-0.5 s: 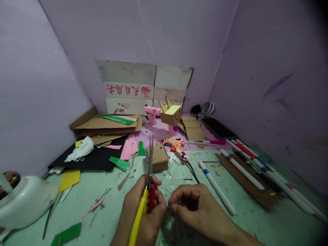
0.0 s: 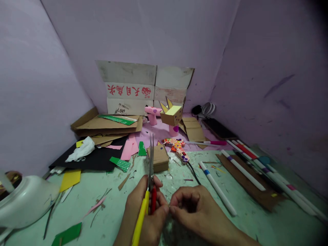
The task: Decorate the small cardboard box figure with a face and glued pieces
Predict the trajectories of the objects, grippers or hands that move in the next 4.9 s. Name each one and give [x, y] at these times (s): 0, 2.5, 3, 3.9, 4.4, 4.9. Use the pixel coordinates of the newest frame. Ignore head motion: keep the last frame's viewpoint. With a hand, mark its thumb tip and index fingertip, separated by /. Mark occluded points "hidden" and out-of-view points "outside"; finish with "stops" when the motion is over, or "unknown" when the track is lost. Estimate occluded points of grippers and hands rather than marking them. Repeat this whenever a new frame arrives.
scissors with red and yellow handles: [150, 190] hidden hidden [131, 184] [156, 198] [162, 200]
right hand: [167, 213]/[169, 215] [187, 204]/[190, 202] [183, 201]/[189, 202] [173, 201]/[177, 202] [176, 222]/[174, 226] [177, 222]/[174, 224]

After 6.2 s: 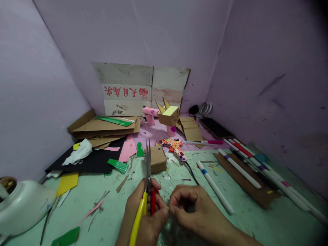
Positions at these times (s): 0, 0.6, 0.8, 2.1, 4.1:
left hand: [169, 209]/[158, 191] [169, 206]/[161, 192] [170, 208]/[164, 195] [163, 202]/[159, 190] unknown
right hand: [171, 211]/[170, 214] [175, 204]/[174, 206] [174, 212]/[172, 217] [166, 207]/[161, 213] [189, 200]/[189, 199]

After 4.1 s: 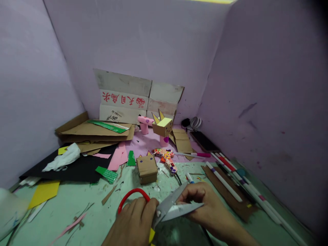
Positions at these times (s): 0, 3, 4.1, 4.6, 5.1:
scissors with red and yellow handles: hidden hidden hidden [120, 191] [136, 202]
tiny pink paper sliver: hidden hidden [175, 198] [171, 199] [162, 224]
right hand: [177, 213]/[177, 212] [174, 211]/[178, 209] [173, 200]/[176, 205] [172, 202]/[171, 203] [158, 230]/[163, 232]

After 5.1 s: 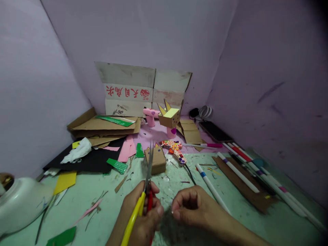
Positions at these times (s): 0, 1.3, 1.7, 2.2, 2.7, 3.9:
scissors with red and yellow handles: [146, 191] [150, 193] [154, 196] [162, 199] [163, 201] [149, 196]
tiny pink paper sliver: [173, 212] [169, 210] hidden hidden hidden [183, 190]
left hand: [166, 203]/[157, 195] [172, 203]/[161, 195] [164, 200]/[165, 193] [147, 210]/[163, 187] [145, 206]/[163, 188] [148, 204]/[157, 184]
right hand: [169, 217]/[174, 218] [165, 217]/[168, 216] [169, 207]/[174, 208] [187, 198]/[185, 190] [186, 201]/[185, 194] [181, 191]/[182, 194]

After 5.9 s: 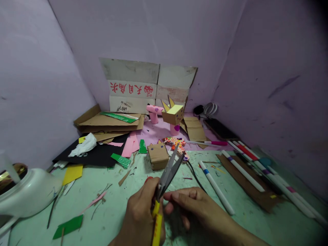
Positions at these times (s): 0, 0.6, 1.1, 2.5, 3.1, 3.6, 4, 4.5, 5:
scissors with red and yellow handles: [157, 196] [150, 185] [152, 186] [149, 184] [152, 183] [138, 173] [148, 181] [152, 189] [121, 163]
left hand: [159, 196]/[165, 188] [169, 196]/[161, 184] [172, 198]/[164, 187] [168, 190]/[160, 182] [150, 182]/[165, 183] [145, 184]/[152, 175] [169, 200]/[160, 186] [172, 203]/[164, 188] [136, 168]/[129, 160]
right hand: [169, 191]/[160, 204] [166, 202]/[162, 206] [168, 205]/[167, 210] [187, 187]/[188, 190] [180, 191]/[177, 189] [187, 178]/[187, 188] [175, 191]/[172, 193] [168, 212]/[170, 210] [178, 185]/[179, 186]

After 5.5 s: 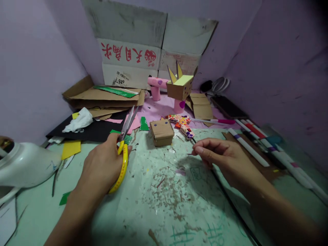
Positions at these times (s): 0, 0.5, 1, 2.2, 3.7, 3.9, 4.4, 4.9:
scissors with red and yellow handles: [121, 141] [123, 142] [124, 143] [129, 152] [121, 158] stops
small cardboard box figure with ears and eyes: [162, 132] [162, 132] [162, 132] [162, 132] [161, 131] [162, 134] [176, 147] [175, 146]
left hand: [130, 144]/[121, 143] [131, 145]/[122, 145] [129, 148]/[124, 146] [130, 160]/[126, 155] [162, 136]/[149, 118] [160, 132]/[147, 119] [166, 159]/[165, 134] [169, 154]/[169, 136]
right hand: [192, 149]/[194, 151] [187, 159]/[189, 161] [173, 182]/[172, 187] [173, 181]/[173, 187] [197, 150]/[201, 161] [203, 141]/[202, 153] [200, 143]/[198, 155] [196, 147]/[195, 160]

